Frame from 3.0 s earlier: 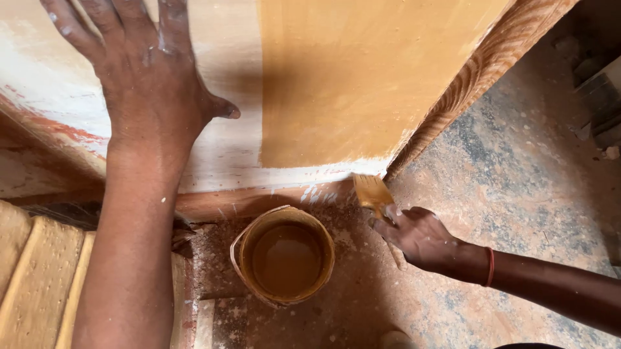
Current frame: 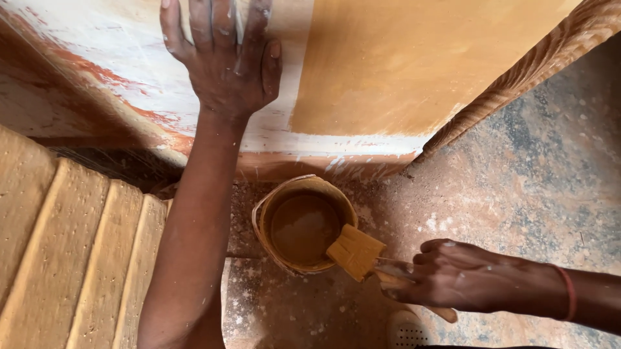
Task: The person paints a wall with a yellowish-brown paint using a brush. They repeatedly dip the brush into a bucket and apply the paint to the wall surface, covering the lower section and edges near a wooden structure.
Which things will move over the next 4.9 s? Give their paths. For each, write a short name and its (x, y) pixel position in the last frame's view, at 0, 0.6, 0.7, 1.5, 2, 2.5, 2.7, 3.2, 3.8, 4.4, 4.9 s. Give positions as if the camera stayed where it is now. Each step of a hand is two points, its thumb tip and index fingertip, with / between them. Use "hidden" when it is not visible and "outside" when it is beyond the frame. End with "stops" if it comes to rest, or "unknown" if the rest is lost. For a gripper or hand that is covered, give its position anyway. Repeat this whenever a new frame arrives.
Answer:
wooden-handled paint brush: (378, 269) (378, 201) (383, 199) (433, 153) (411, 157) (376, 167) (400, 147) (369, 171) (419, 169) (450, 176) (461, 145)
left hand: (271, 38)/outside (262, 42)/outside (262, 43)/outside (261, 39)/outside (260, 39)/outside (256, 37)/outside (255, 37)/outside (259, 36)/outside stops
right hand: (413, 289)/(388, 281) (396, 189)/(387, 190) (403, 188)/(394, 186) (455, 176)/(425, 170) (435, 177)/(407, 168) (406, 180)/(380, 169) (424, 170)/(393, 163) (409, 188)/(370, 173) (446, 189)/(417, 179) (465, 193)/(441, 180) (485, 162)/(453, 153)

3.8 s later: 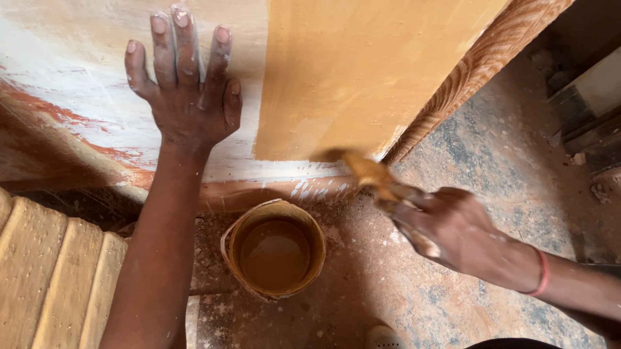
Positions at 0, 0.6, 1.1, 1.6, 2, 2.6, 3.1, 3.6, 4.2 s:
wooden-handled paint brush: (383, 186) (411, 189) (415, 161) (402, 183) (402, 189) (372, 194) (366, 190) (352, 201) (327, 204)
right hand: (409, 201)/(382, 195) (425, 203)/(404, 193) (437, 174)/(409, 168) (416, 192)/(402, 176) (416, 203)/(397, 191) (400, 199)/(371, 192) (393, 196)/(370, 192) (372, 211)/(355, 199) (345, 215)/(331, 204)

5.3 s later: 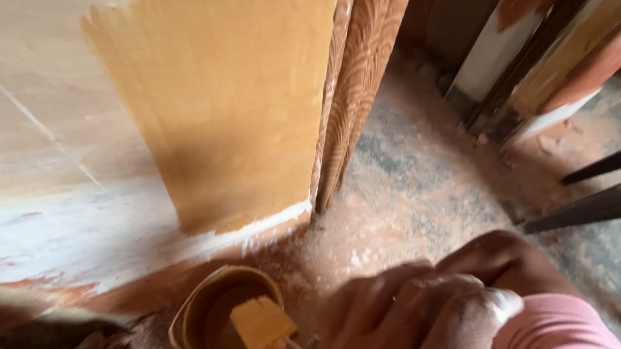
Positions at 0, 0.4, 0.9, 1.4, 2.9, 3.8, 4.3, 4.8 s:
wooden-handled paint brush: (272, 332) (301, 325) (313, 298) (257, 297) (329, 291) (315, 246) (277, 239) (259, 230)
left hand: (521, 311)/(489, 275) (513, 293)/(507, 283) (243, 155)/(213, 128) (66, 146)/outside (170, 157)/(132, 141) (170, 157)/(135, 142) (172, 154)/(138, 143) (171, 159)/(141, 145)
right hand: (352, 306)/(328, 302) (339, 308)/(316, 304) (335, 319)/(313, 320) (270, 296)/(251, 298) (351, 296)/(340, 293) (328, 230)/(323, 233) (305, 237)/(289, 248) (293, 232)/(277, 232)

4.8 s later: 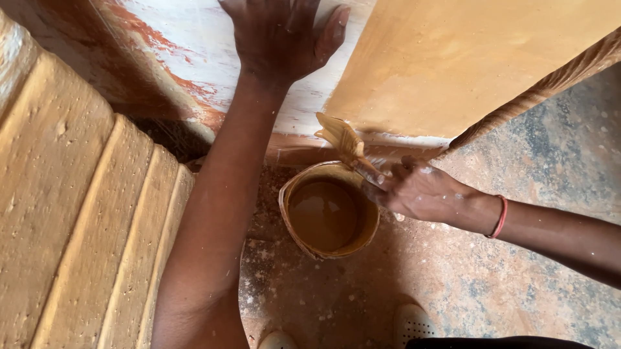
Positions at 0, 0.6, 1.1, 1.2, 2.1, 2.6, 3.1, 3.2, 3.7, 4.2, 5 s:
wooden-handled paint brush: (355, 155) (417, 178) (356, 156) (367, 156) (399, 171) (442, 191) (418, 181) (432, 182) (417, 174) (459, 182) (441, 173)
left hand: (328, 16)/outside (331, 17)/outside (325, 11)/outside (325, 13)/outside (319, 23)/outside (322, 22)/outside (320, 25)/outside (319, 26)/outside (321, 18)/outside (318, 26)/outside (317, 26)/outside
right hand: (392, 178)/(372, 169) (444, 209)/(426, 192) (381, 190)/(373, 182) (389, 193)/(383, 182) (434, 198)/(413, 190) (456, 215)/(442, 201) (432, 200)/(428, 185) (443, 197)/(447, 183) (435, 191)/(417, 183) (468, 202)/(457, 190) (442, 220)/(427, 196)

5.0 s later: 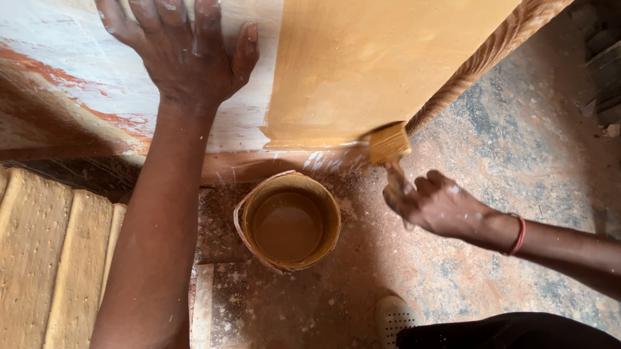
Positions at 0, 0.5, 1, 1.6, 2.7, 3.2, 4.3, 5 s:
wooden-handled paint brush: (392, 163) (381, 176) (365, 170) (375, 169) (337, 173) (357, 179) (410, 167) (400, 169)
right hand: (401, 208)/(383, 187) (411, 185)/(382, 184) (400, 166)/(367, 171) (393, 191)/(375, 176) (378, 177)/(349, 181) (384, 196)/(355, 185) (416, 199)/(399, 183) (409, 202)/(394, 183)

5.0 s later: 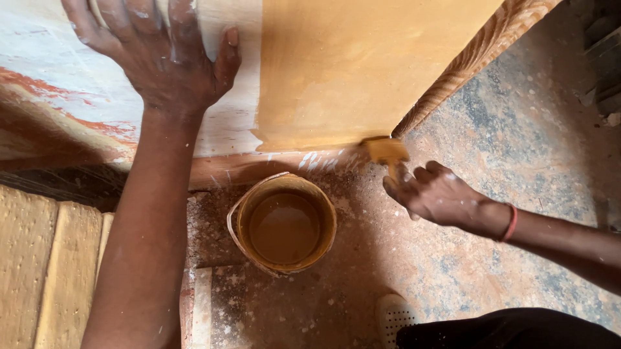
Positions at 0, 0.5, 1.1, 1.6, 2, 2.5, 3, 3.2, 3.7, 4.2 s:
wooden-handled paint brush: (394, 165) (314, 250) (300, 234) (350, 224) (345, 225) (351, 213) (366, 209) (352, 219) (389, 204) (352, 213)
left hand: (213, 42)/outside (215, 39)/outside (219, 26)/outside (210, 31)/outside (216, 29)/outside (220, 24)/outside (223, 24)/outside (221, 22)/outside (221, 23)/outside (218, 28)/outside
right hand: (405, 197)/(388, 179) (326, 249)/(334, 258) (303, 241)/(295, 238) (391, 250)/(388, 248) (376, 234)/(377, 221) (363, 217)/(357, 201) (387, 211)/(386, 211) (364, 213)/(374, 232) (395, 203)/(399, 214) (367, 218)/(360, 202)

